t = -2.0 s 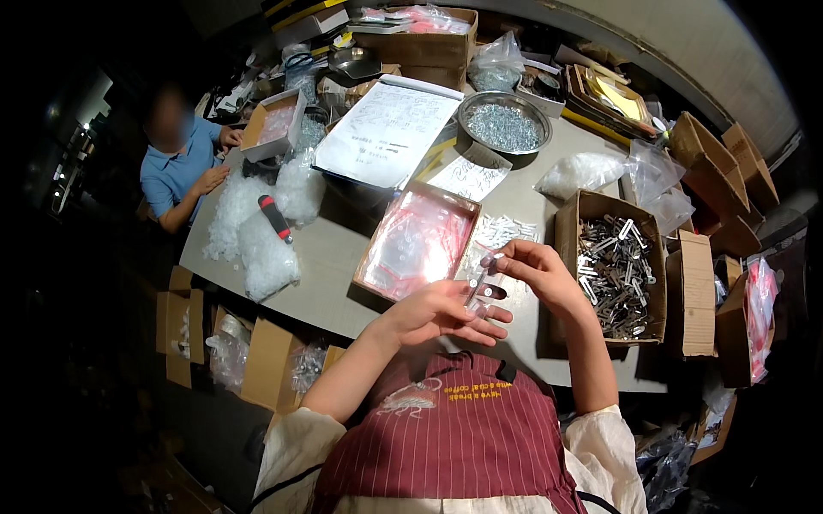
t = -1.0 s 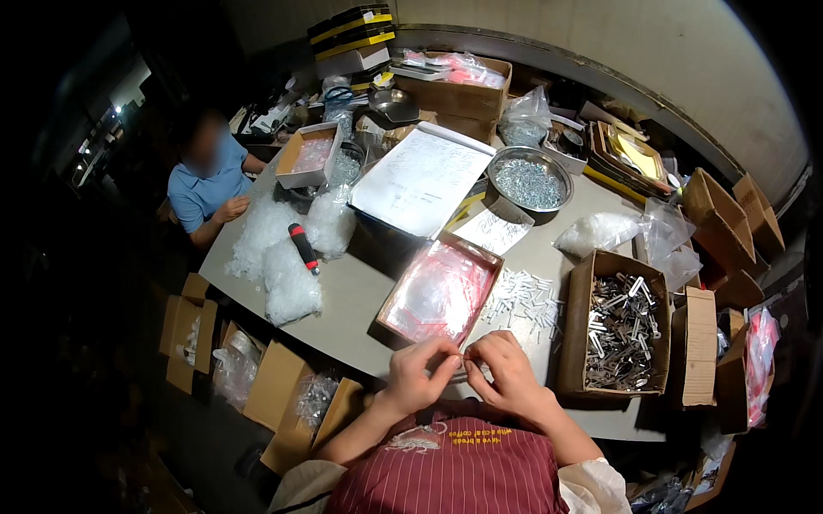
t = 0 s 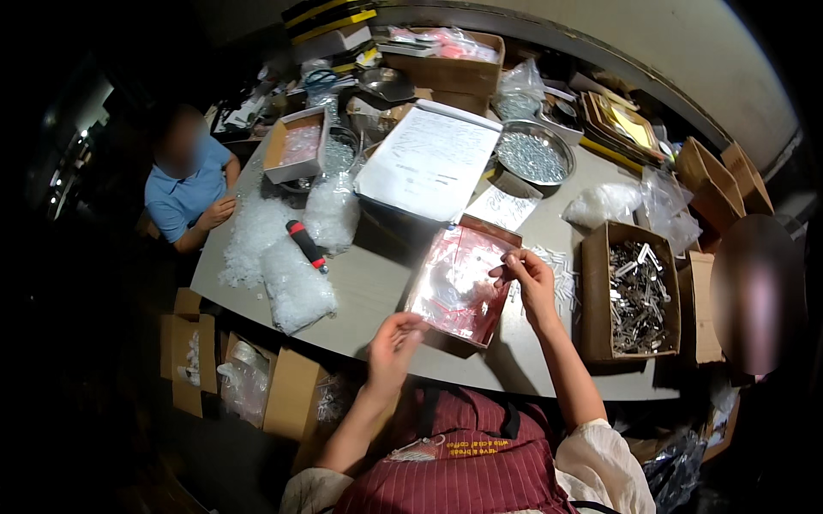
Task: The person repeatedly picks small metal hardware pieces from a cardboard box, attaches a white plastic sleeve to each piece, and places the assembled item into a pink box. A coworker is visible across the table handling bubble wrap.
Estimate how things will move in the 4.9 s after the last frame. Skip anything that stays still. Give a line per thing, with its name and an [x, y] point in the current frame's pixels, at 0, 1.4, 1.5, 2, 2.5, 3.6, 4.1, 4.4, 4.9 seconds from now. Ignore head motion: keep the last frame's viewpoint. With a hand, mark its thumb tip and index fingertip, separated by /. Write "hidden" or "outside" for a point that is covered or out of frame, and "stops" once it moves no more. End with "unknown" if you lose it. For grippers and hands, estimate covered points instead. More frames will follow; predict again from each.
small clear zip bag: [481, 269] [534, 347] [532, 350] [548, 346] [549, 339] [520, 342] stops
left hand: [417, 333]/[416, 316] [524, 358]/[521, 343] [530, 357]/[531, 340] [539, 353]/[558, 326] [562, 351]/[564, 328] [532, 349]/[531, 334] stops
right hand: [510, 259]/[501, 260] [547, 349]/[553, 337] [549, 354]/[552, 339] [561, 385]/[547, 357] [621, 313]/[617, 297] [607, 283]/[610, 272] [605, 284]/[604, 268] [592, 267]/[588, 261] [588, 268]/[585, 260]

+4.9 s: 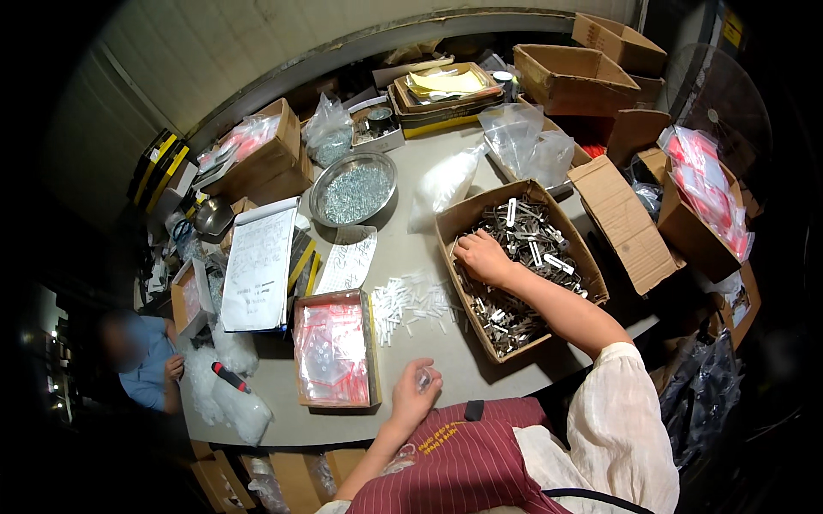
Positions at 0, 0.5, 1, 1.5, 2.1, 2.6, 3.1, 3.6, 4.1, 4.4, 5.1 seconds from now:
small clear zip bag: [423, 379] [418, 370] [427, 366] [413, 372] [393, 346] [399, 377] [359, 417] [288, 437] [289, 467] hidden hidden
small clear zip bag: hidden hidden hidden hidden hidden hidden hidden hidden hidden [326, 367] [360, 425]
slotted metal bracket: hidden [462, 259] [430, 377] [413, 375] hidden hidden [364, 422] [290, 440] [292, 470] hidden hidden
left hand: [441, 381]/[430, 364] [433, 366]/[423, 357] [434, 352]/[425, 333] [439, 373]/[432, 358] [394, 354]/[392, 338] [397, 369]/[393, 365] [339, 406]/[341, 403] [270, 446]/[271, 443] [279, 478]/[280, 469] [307, 464]/[303, 458] [343, 418]/[344, 410]
right hand: [467, 260]/[460, 256] [456, 259]/[457, 251] [429, 348]/[427, 338] [440, 369]/[422, 362] [414, 347]/[409, 336] [407, 371]/[407, 360] [378, 407]/[377, 402] [365, 352]/[339, 331] [346, 352]/[345, 349] [335, 351]/[336, 357] [373, 417]/[372, 412]

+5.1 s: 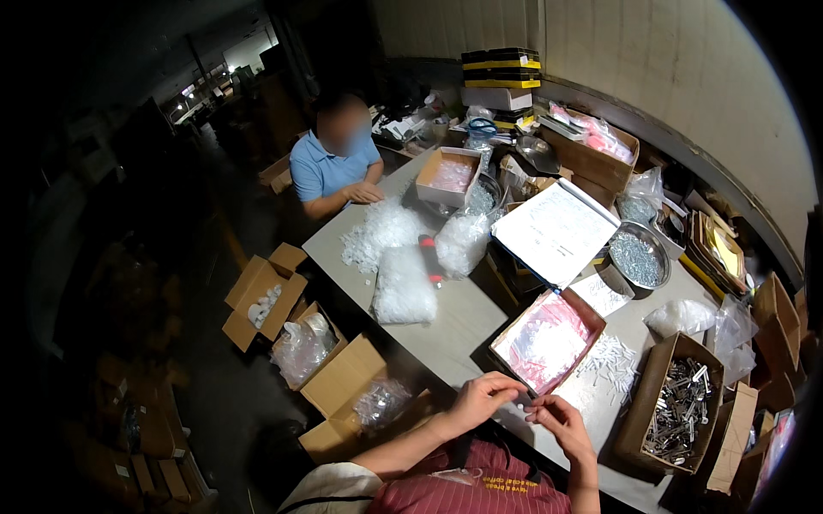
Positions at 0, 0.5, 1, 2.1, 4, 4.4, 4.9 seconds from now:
small clear zip bag: [518, 406] [531, 418] [555, 425] [583, 411] [576, 417] [572, 416] [565, 415]
left hand: [517, 390]/[520, 385] [544, 406]/[545, 402] [552, 432]/[561, 414] [583, 426]/[580, 412] [585, 428]/[588, 419] [578, 424]/[579, 418] [575, 423]/[575, 418]
right hand: [538, 411]/[533, 406] [532, 430]/[531, 422] [563, 452]/[555, 433] [601, 398]/[629, 377] [674, 404]/[677, 392] [657, 386]/[662, 382] [667, 382]/[666, 380]

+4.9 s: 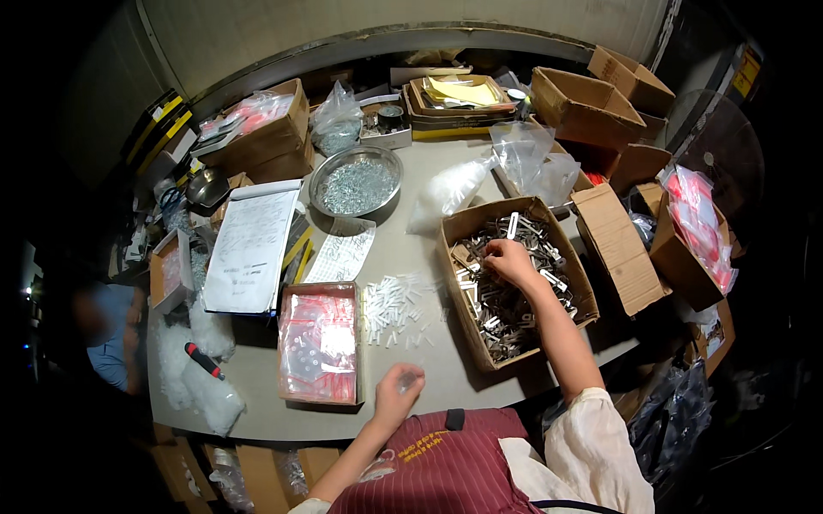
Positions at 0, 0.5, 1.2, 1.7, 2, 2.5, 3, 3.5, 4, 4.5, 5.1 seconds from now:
small clear zip bag: [405, 382] [401, 380] [398, 381] [412, 380] [375, 373] [395, 384] [402, 371] [404, 380] [400, 387] [408, 385] [407, 376]
slotted metal bracket: hidden hidden [476, 255] [428, 367] [379, 342] [393, 355] [410, 345] [414, 361] [416, 376] [418, 390] hidden
slotted metal bracket: hidden hidden hidden hidden [430, 337] [413, 381] hidden hidden hidden hidden hidden
left hand: [421, 380]/[418, 375] [417, 379]/[413, 373] [415, 376]/[410, 370] [428, 368]/[422, 353] [390, 349]/[398, 351] [397, 364]/[408, 361] [415, 369]/[406, 355] [425, 381]/[414, 367] [419, 383]/[415, 364] [406, 374]/[418, 364] [390, 366]/[394, 361]
right hand: [487, 261]/[485, 258] [480, 273]/[479, 265] [485, 246]/[490, 241] [436, 357]/[437, 358] [443, 357]/[437, 351] [429, 380]/[422, 374] [412, 379]/[408, 369] [432, 384]/[418, 374] [412, 384]/[407, 376] [424, 375]/[423, 360] [422, 374]/[422, 352]

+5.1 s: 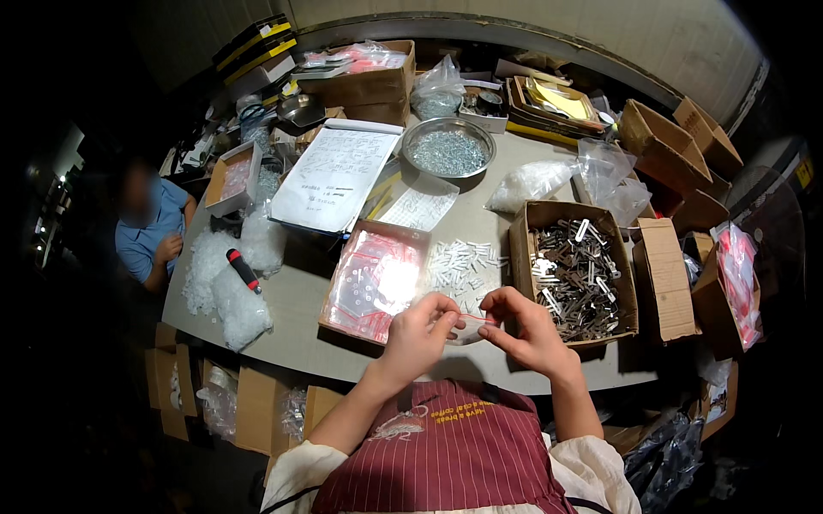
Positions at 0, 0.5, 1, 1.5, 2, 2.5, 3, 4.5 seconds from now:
small clear zip bag: [467, 329] [456, 328] [454, 305] [455, 303] [394, 341] [290, 413] hidden hidden
small clear zip bag: hidden hidden hidden hidden hidden hidden [406, 253] [436, 375]
left hand: [454, 315]/[457, 312] [442, 309]/[441, 306] [433, 296]/[444, 295] [446, 318]/[457, 313] [388, 340]/[392, 330] [292, 421]/[284, 413] [298, 368]/[288, 355] [432, 385]/[426, 363]
right hand: [482, 330]/[488, 309] [468, 324]/[474, 318] [481, 292]/[481, 296] [479, 294]/[471, 295] [437, 308]/[431, 302] [420, 278]/[415, 256] [413, 251]/[414, 245] [453, 396]/[429, 375]

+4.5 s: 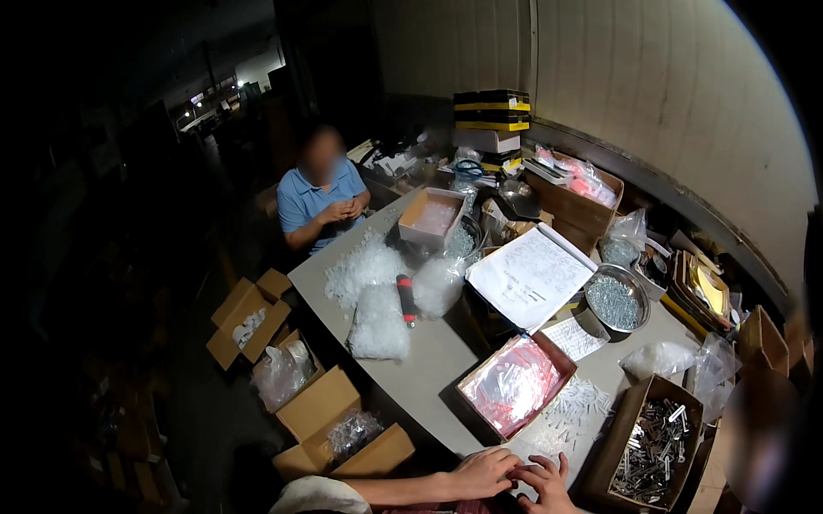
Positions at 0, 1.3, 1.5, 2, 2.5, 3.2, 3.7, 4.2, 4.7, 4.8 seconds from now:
small clear zip bag: [518, 474] [493, 463] [509, 463] [531, 460] [543, 468] [560, 477] [555, 452] [530, 455] [549, 454] [561, 455]
slotted metal bracket: hidden hidden hidden hidden hidden hidden hidden [615, 417] [647, 425] [622, 442]
left hand: [510, 480]/[517, 462] [500, 471]/[500, 460] [517, 469]/[518, 458] [538, 471]/[538, 461] [547, 474]/[553, 464] [549, 477]/[551, 469] [564, 462]/[561, 455] [542, 464]/[539, 457] [561, 462]/[562, 451] [574, 462]/[572, 451]
right hand: [520, 496]/[514, 472] [567, 445]/[580, 449] [565, 436]/[576, 440] [569, 455]/[576, 455] [554, 473]/[556, 465] [582, 475]/[579, 464] [620, 423]/[626, 424] [616, 420]/[620, 424] [650, 425]/[652, 427] [642, 443]/[644, 445]

